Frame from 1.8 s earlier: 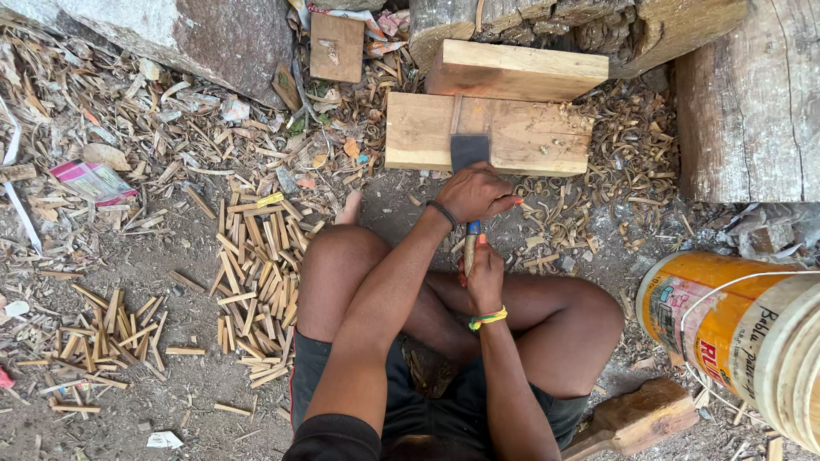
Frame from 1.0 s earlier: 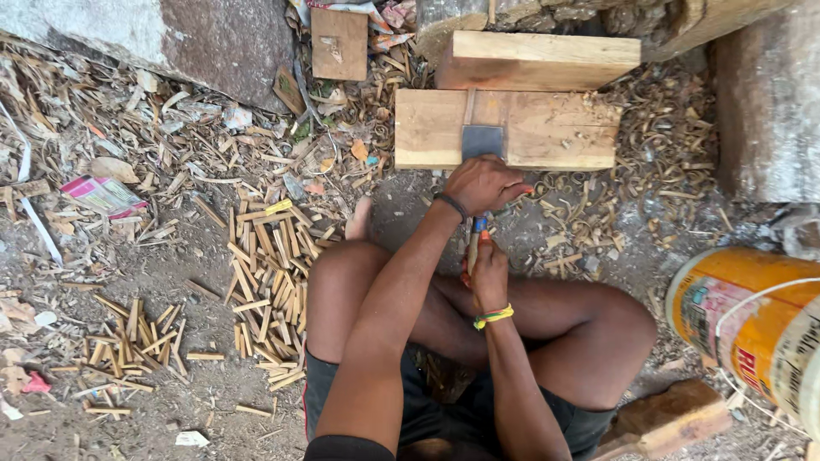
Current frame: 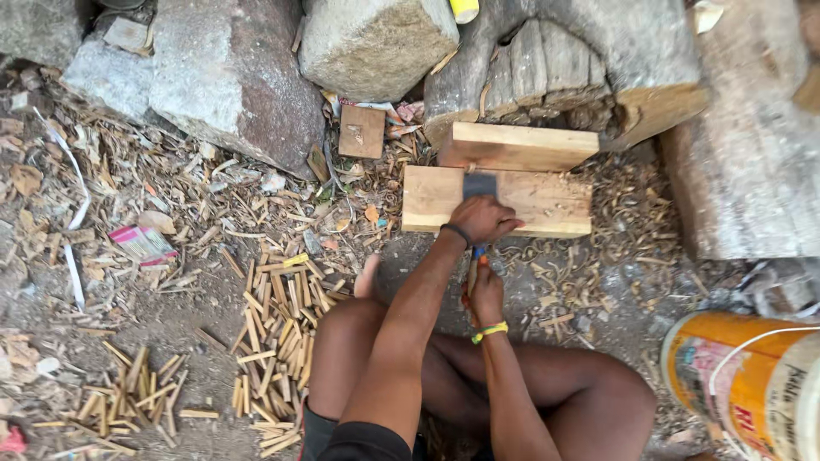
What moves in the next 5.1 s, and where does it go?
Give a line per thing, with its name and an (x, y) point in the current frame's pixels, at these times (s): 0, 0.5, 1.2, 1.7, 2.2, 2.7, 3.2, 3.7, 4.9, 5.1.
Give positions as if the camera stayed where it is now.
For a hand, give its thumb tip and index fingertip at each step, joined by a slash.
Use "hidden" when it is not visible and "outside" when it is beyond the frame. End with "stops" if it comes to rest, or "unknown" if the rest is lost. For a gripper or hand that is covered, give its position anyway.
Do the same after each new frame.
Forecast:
wide chisel with wooden handle and blue collar: (479, 234) (481, 216) (490, 242) (481, 219) (481, 214) (551, 230) (520, 253) (518, 252) (490, 247) (488, 246)
left hand: (519, 219)/(506, 220) (530, 202)/(518, 199) (534, 232)/(521, 230) (520, 201)/(509, 201) (519, 189)/(512, 189) (472, 191)/(462, 168) (476, 200)/(475, 182) (478, 200)/(477, 175) (532, 237)/(515, 234) (530, 233)/(512, 232)
right hand: (484, 260)/(466, 279) (490, 241)/(474, 255) (501, 274)/(486, 288) (488, 251)/(472, 267) (486, 235)/(472, 256) (547, 261)/(523, 273) (510, 281)/(506, 294) (509, 285)/(505, 295) (506, 279)/(489, 294) (506, 278)/(488, 295)

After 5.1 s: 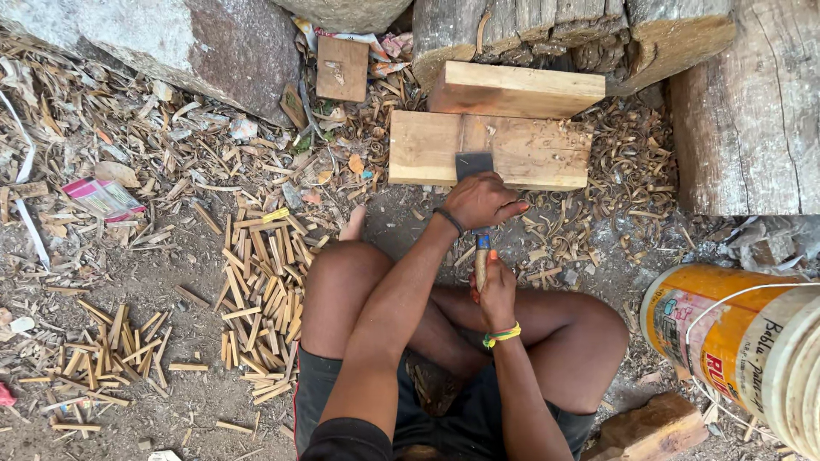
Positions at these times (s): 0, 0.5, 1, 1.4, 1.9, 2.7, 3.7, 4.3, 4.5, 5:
wide chisel with wooden handle and blue collar: (480, 220) (476, 220) (479, 196) (475, 177) (532, 201) (517, 223) (483, 223) (480, 216) (478, 211) (480, 187)
left hand: (525, 208)/(505, 206) (518, 201)/(501, 203) (523, 184)/(506, 179) (519, 159)/(504, 160) (497, 180)/(489, 171) (475, 167)/(469, 141) (529, 215)/(511, 208) (522, 203)/(510, 198) (521, 195)/(508, 192) (520, 169)/(503, 170)
right hand: (497, 253)/(478, 270) (490, 256)/(473, 267) (482, 234)/(465, 247) (485, 221)/(466, 237) (532, 237)/(509, 243) (507, 254)/(502, 268) (493, 257)/(476, 271) (485, 253)/(470, 266) (483, 244)/(468, 259) (480, 221)/(464, 237)

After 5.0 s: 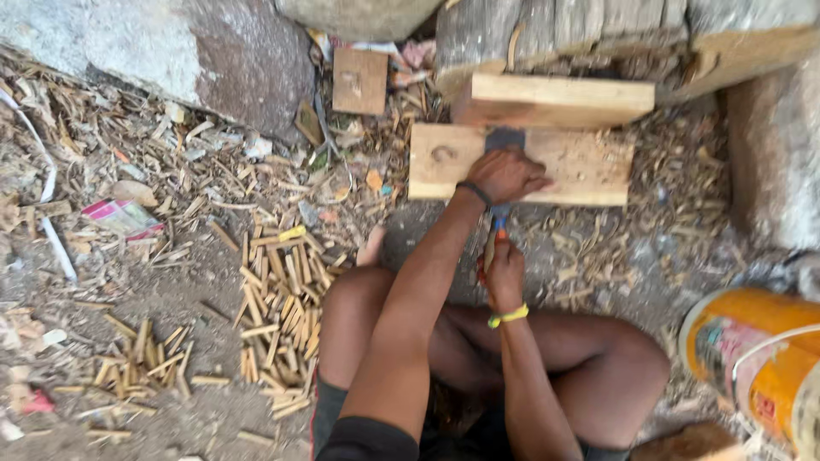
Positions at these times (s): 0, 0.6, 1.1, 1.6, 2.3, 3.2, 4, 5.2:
wide chisel with wooden handle and blue collar: (501, 200) (553, 240) (539, 239) (528, 237) (510, 238) (522, 198) (592, 243) (531, 276)
small thin wooden stick: (485, 147) (482, 149) (497, 149) (492, 144) (492, 144) (492, 144) (508, 180) hidden
left hand: (546, 182)/(527, 181) (487, 188)/(481, 159) (501, 180)/(500, 162) (545, 218)/(541, 165) (557, 238)/(556, 207) (548, 188)/(548, 165) (495, 188)/(490, 179) (169, 384)/(143, 404)
right hand: (499, 235)/(482, 252) (553, 265)/(527, 275) (539, 275)/(520, 286) (532, 272)/(516, 286) (517, 271)/(502, 285) (531, 234)/(505, 248) (588, 277)/(559, 282) (540, 285)/(522, 298)

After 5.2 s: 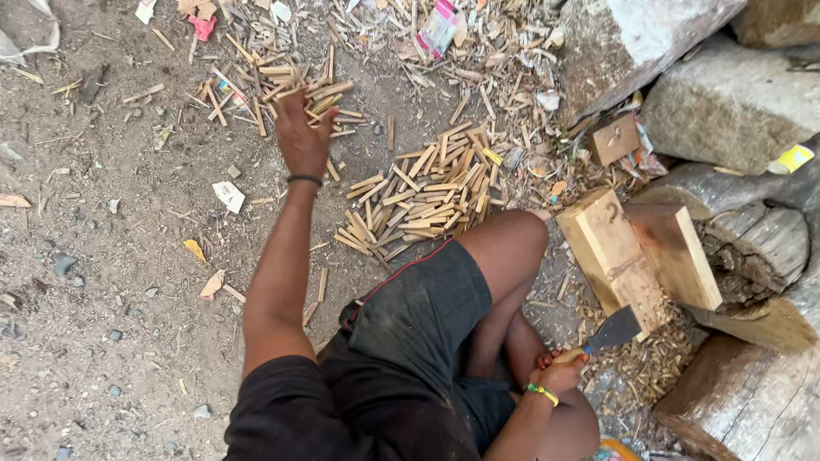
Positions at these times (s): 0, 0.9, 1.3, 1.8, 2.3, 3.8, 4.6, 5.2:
wide chisel with wooden handle and blue collar: (594, 343) (594, 337) (592, 337) (596, 335) (586, 334) (590, 361) (596, 336) (591, 320)
small thin wooden stick: hidden hidden hidden (464, 114) (460, 109) (623, 258) stops
left hand: (336, 109)/(303, 94) (432, 145)/(442, 141) (423, 160)/(424, 161) (464, 149)/(457, 143) (444, 149)/(447, 144) (631, 283)/(652, 255) (641, 297)/(669, 268) (616, 353)/(607, 339)
right hand: (594, 353)/(568, 349) (588, 352)/(566, 351) (585, 356)/(564, 352) (587, 354)/(567, 352) (577, 348)/(554, 349) (569, 374)/(551, 365) (580, 355)/(560, 350) (575, 346)/(553, 341)

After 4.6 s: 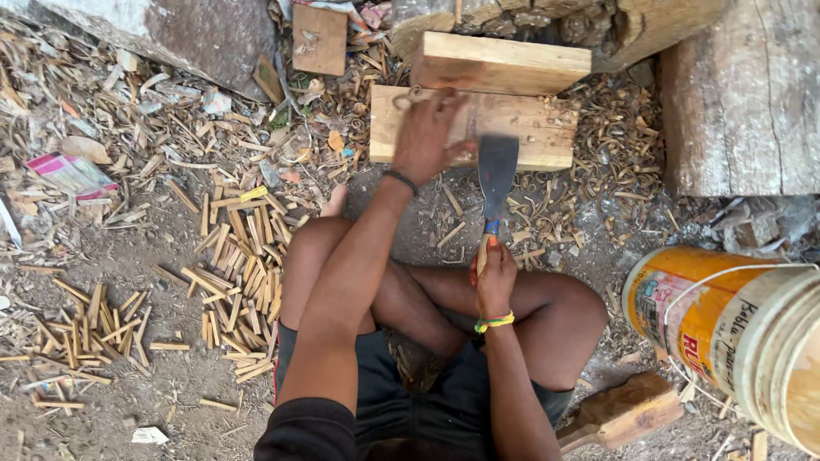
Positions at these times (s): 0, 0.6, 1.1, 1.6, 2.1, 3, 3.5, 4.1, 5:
wide chisel with wooden handle and blue collar: (493, 206) (471, 204) (461, 203) (464, 175) (468, 162) (499, 212) (497, 210) (474, 204) (465, 194)
left hand: (473, 146)/(462, 97) (511, 210)/(498, 203) (500, 186)/(493, 183) (507, 161)/(491, 161) (511, 145)/(502, 143) (450, 150)/(447, 123) (445, 133)/(434, 114) (524, 211)/(523, 180) (511, 179)/(504, 175)
right hand: (496, 239)/(481, 251) (485, 236)/(466, 253) (471, 239)/(455, 254) (473, 213)/(456, 230) (476, 188)/(457, 206) (490, 242)/(483, 252) (492, 241)/(482, 250) (489, 240)/(471, 253) (472, 230)/(455, 246)

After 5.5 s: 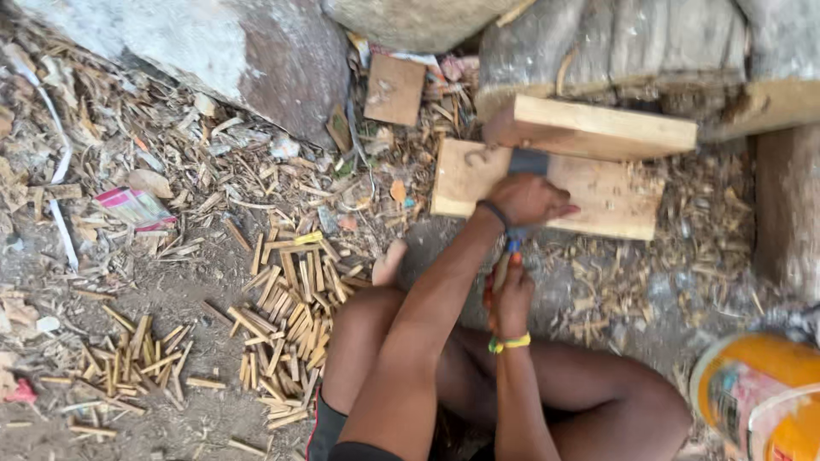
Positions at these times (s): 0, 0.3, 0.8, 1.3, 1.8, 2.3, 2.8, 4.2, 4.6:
wide chisel with wooden handle and blue collar: (518, 220) (522, 204) (547, 232) (537, 241) (537, 242) (532, 241) (523, 238) (585, 253) (568, 268)
left hand: (574, 196)/(565, 197) (582, 204)/(566, 200) (603, 239)/(585, 227) (586, 236)/(579, 225) (590, 247)/(571, 236) (586, 239)/(562, 233) (577, 231)/(555, 230) (597, 270)/(595, 252) (521, 204)/(520, 168)
right hand: (524, 245)/(500, 265) (532, 245)/(506, 256) (557, 270)/(532, 280) (547, 273)/(527, 285) (550, 277)/(526, 291) (546, 274)/(523, 288) (529, 270)/(508, 282) (583, 284)/(554, 290) (561, 299)/(545, 308)

